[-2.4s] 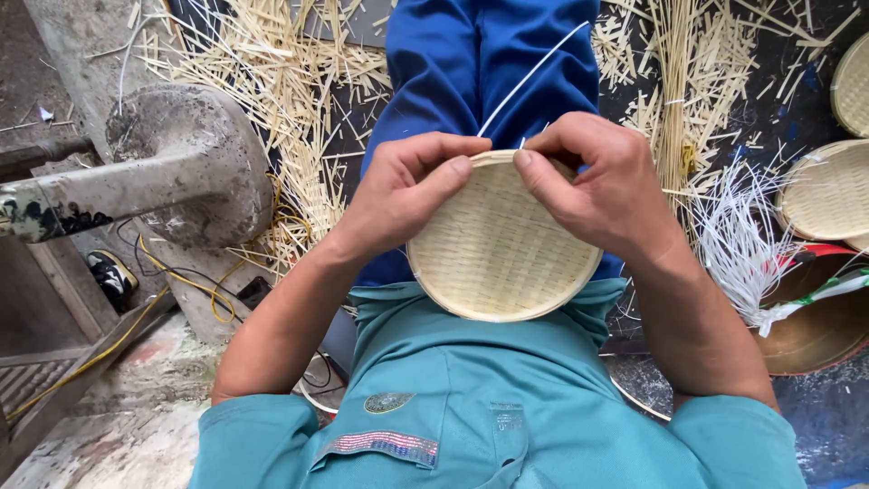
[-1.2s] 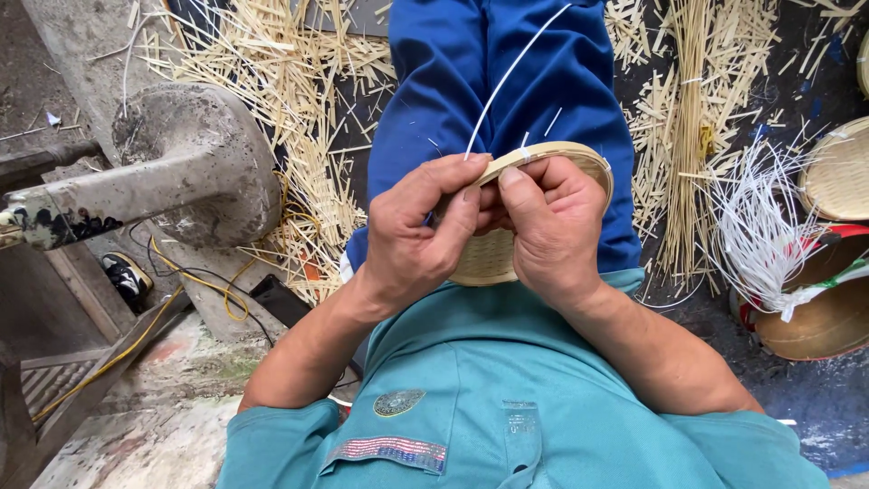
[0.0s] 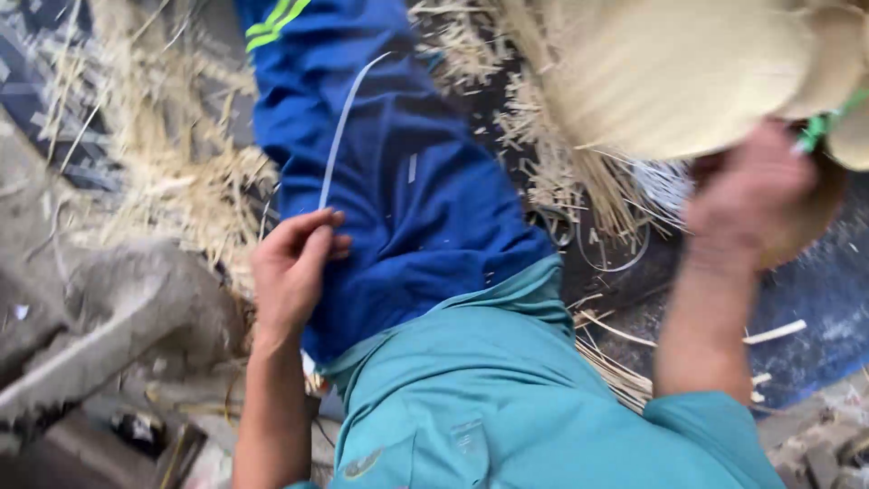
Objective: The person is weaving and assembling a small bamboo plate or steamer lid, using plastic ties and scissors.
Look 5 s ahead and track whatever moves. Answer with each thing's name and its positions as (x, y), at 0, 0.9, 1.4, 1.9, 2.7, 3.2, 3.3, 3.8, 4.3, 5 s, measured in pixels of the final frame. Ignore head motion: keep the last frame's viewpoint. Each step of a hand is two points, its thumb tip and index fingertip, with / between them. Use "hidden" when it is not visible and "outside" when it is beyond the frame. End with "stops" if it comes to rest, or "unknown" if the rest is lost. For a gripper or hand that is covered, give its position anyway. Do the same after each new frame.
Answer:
short white plastic strip: (342, 122) (314, 234) (287, 341) hidden hidden hidden hidden hidden hidden hidden
bundle of white plastic strips with green tie: (668, 187) (668, 187) (668, 187) (668, 187) (711, 219) (745, 222) (754, 223) (634, 186) (665, 211) (663, 160)
left hand: (324, 228)/(330, 212) (191, 360)/(193, 338) (144, 354)/(151, 319) (111, 247)/(89, 227) (256, 201)/(226, 173) (286, 198)/(262, 172) (295, 202)/(272, 177) (279, 218)/(255, 194) (285, 198)/(268, 173) (300, 211)/(294, 195)
right hand: (763, 116)/(735, 139) (467, 200)/(469, 187) (397, 273)/(382, 254) (576, 162)/(572, 152) (725, 226)/(726, 226) unknown

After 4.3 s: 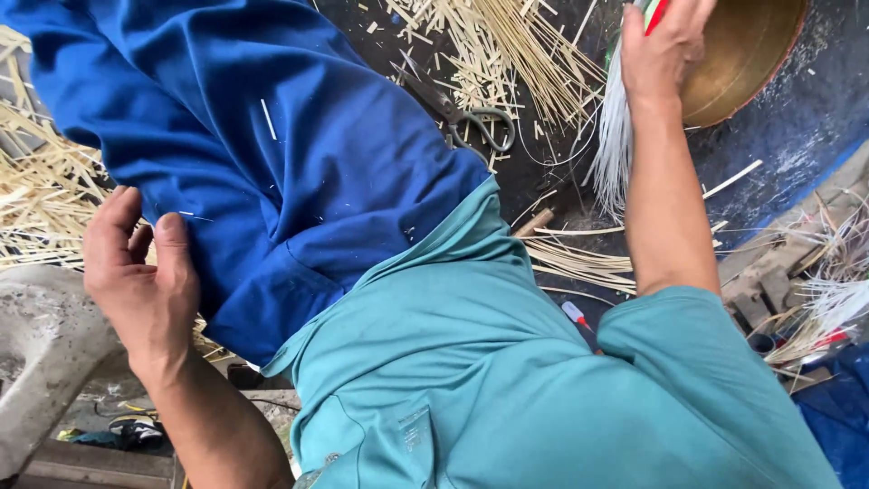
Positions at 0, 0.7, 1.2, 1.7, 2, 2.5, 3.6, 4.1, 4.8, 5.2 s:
bundle of white plastic strips with green tie: (615, 122) (590, 64) stops
long white plastic strip: hidden (525, 116) (393, 186) (213, 363) (306, 181) (239, 175) (252, 137) (256, 141) stops
thin metal lacing needle: hidden hidden hidden hidden hidden hidden (268, 155) (308, 138) (308, 177) (313, 176)
left hand: (170, 218)/(136, 195) (184, 235)/(170, 219) (284, 287)/(295, 265) outside outside (246, 250)/(252, 229) (288, 242)/(273, 225) (277, 240)/(275, 238) stops
right hand: (620, 22)/(627, 5) (526, 135)/(525, 135) (323, 346)/(309, 338) (371, 288)/(349, 280) (644, 33)/(644, 29) (283, 99)/(273, 92) (305, 204)/(300, 202) (312, 163)/(302, 150) (302, 173)/(303, 160) (307, 177)/(307, 163)

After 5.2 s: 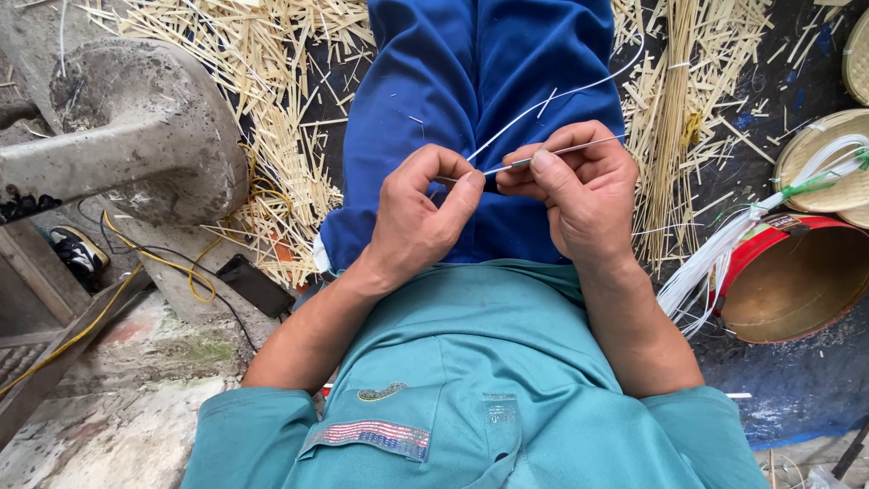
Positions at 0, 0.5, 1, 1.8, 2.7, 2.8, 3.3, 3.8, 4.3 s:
long white plastic strip: (536, 105) (538, 104) (537, 105) (552, 130) (727, 204) (765, 177) outside outside outside
thin metal lacing needle: (543, 158) (544, 160) (543, 164) (522, 168) hidden hidden hidden hidden hidden
left hand: (475, 177)/(470, 178) (475, 177)/(470, 179) (482, 181)/(478, 181) (476, 195)/(475, 190) (403, 134)/(404, 101) (405, 137)/(402, 109) (413, 134)/(404, 115) (403, 124)/(394, 112) (411, 111)/(403, 102)
right hand: (541, 154)/(548, 145) (541, 158)/(547, 149) (527, 165)/(531, 157) (502, 182)/(496, 177) (848, 241)/outside (837, 197)/(860, 178) outside outside outside

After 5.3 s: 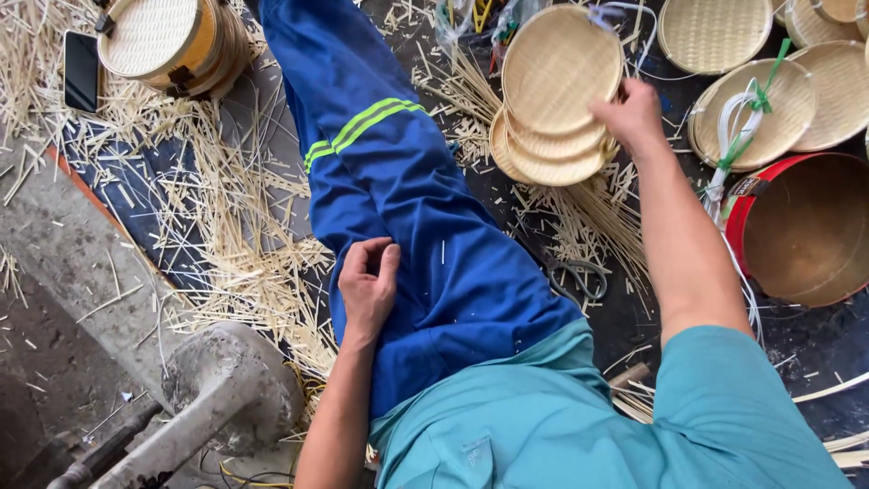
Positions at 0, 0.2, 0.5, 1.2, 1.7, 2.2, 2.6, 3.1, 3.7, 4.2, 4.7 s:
long white plastic strip: (649, 34) (648, 24) outside outside outside outside outside (502, 155) (413, 190) (425, 192) (419, 181)
stack of clipped bamboo plates: (550, 143) (557, 150) (564, 139) (561, 122) (563, 114) (508, 109) stops
woven bamboo plate with purple clip: (561, 68) (556, 63) (562, 49) (570, 49) (556, 34) (568, 29) (581, 20) (452, 276) (452, 275) (437, 291) (440, 288)
left hand: (394, 247)/(387, 243) (394, 250)/(386, 244) (389, 249)/(385, 242) (397, 254)/(391, 246) (396, 253)/(392, 246) (397, 252)/(394, 246) (371, 246)/(377, 238) (392, 255)/(394, 242) (404, 237)/(400, 234) (381, 254)/(384, 244) (388, 254)/(389, 251)
right hand: (593, 111)/(605, 94) (602, 84)/(611, 77) (611, 59)/(632, 48) (604, 84)/(630, 79) (609, 42)/(614, 64) (620, 37)/(627, 33) outside (450, 213)/(444, 204) (442, 220)/(434, 212) (441, 236)/(434, 232) (525, 131)/(515, 135)

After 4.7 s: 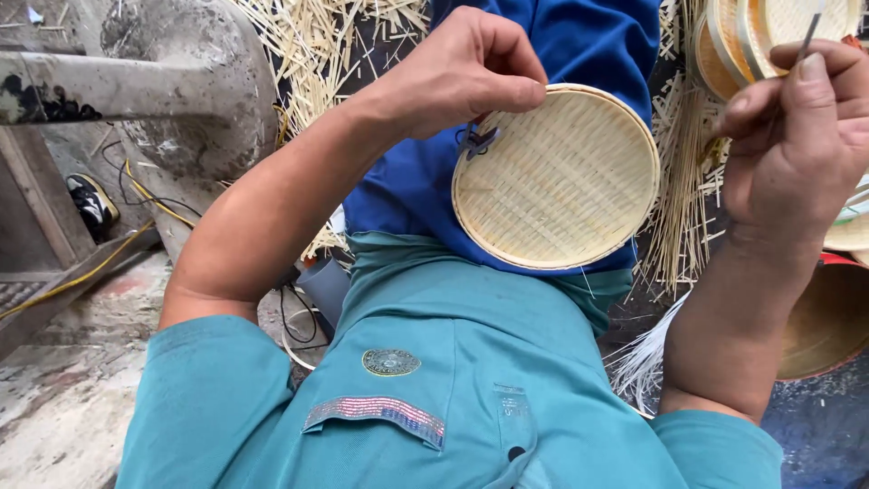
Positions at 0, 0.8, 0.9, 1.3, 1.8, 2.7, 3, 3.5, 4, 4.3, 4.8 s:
long white plastic strip: (671, 32) (665, 6) (664, 3) outside (782, 54) (798, 63) (810, 47) (805, 37) (783, 30) (764, 26) (867, 86)
thin metal lacing needle: (809, 38) (648, 24) (655, 32) (615, 60) (575, 57) (574, 59) (578, 53) (576, 57) (571, 69) (565, 83) hidden
woven bamboo plate with purple clip: (555, 177) (562, 181) (557, 184) (561, 185) (555, 182) (560, 186) (565, 186) (570, 190) (570, 197) (567, 198) (550, 189)
left hand: (538, 94)/(534, 92) (557, 112)/(570, 99) (559, 108)/(564, 102) (559, 104)/(556, 101) (552, 97)/(551, 98) (558, 104)/(550, 107) (556, 104)/(550, 104) (557, 106)/(553, 103) (557, 113)/(551, 109) (553, 111)/(549, 108) (534, 76)/(540, 32)
right hand: (798, 80)/(775, 78) (650, 51)/(643, 40) (655, 54)/(643, 48) outside outside outside/(593, 2) (585, 0)/(586, 1) (585, 2)/(585, 10) (571, 20)/(570, 29) (561, 40)/(567, 49) (552, 36)/(566, 39)

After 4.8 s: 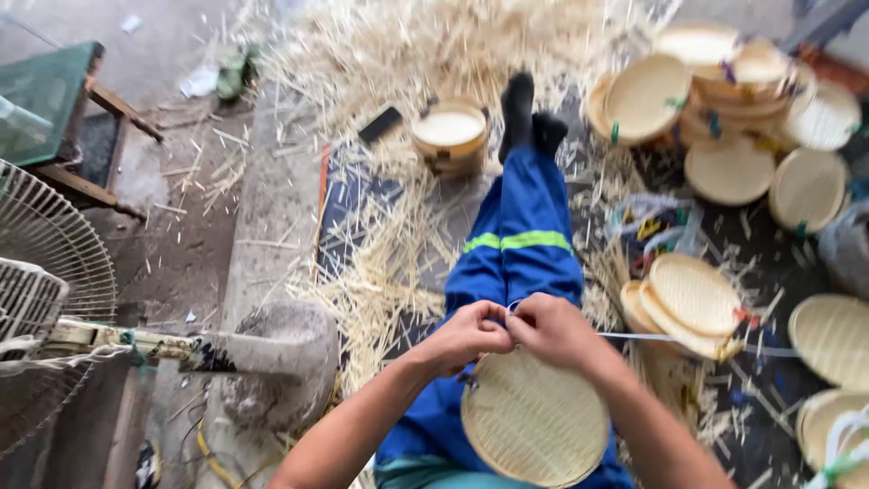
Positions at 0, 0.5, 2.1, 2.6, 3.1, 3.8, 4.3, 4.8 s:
long white plastic strip: (665, 337) (519, 277) (545, 392) (579, 401) (511, 333) (450, 418) (475, 410) (503, 421)
woven bamboo plate with purple clip: (534, 412) (479, 374) (453, 326) (493, 343) (444, 311) (468, 359) (483, 355) (468, 363)
left hand: (508, 343)/(509, 323) (466, 325)/(468, 301) (414, 293)/(412, 279) (477, 321)/(476, 302) (418, 286)/(418, 272) (452, 335)/(460, 319) (468, 332)/(473, 316) (458, 327)/(463, 311)
right hand: (509, 323)/(518, 324) (470, 338)/(478, 337) (813, 405)/(814, 400) (481, 328)/(487, 326) (592, 376)/(596, 378) outside outside (716, 402)/(721, 401)

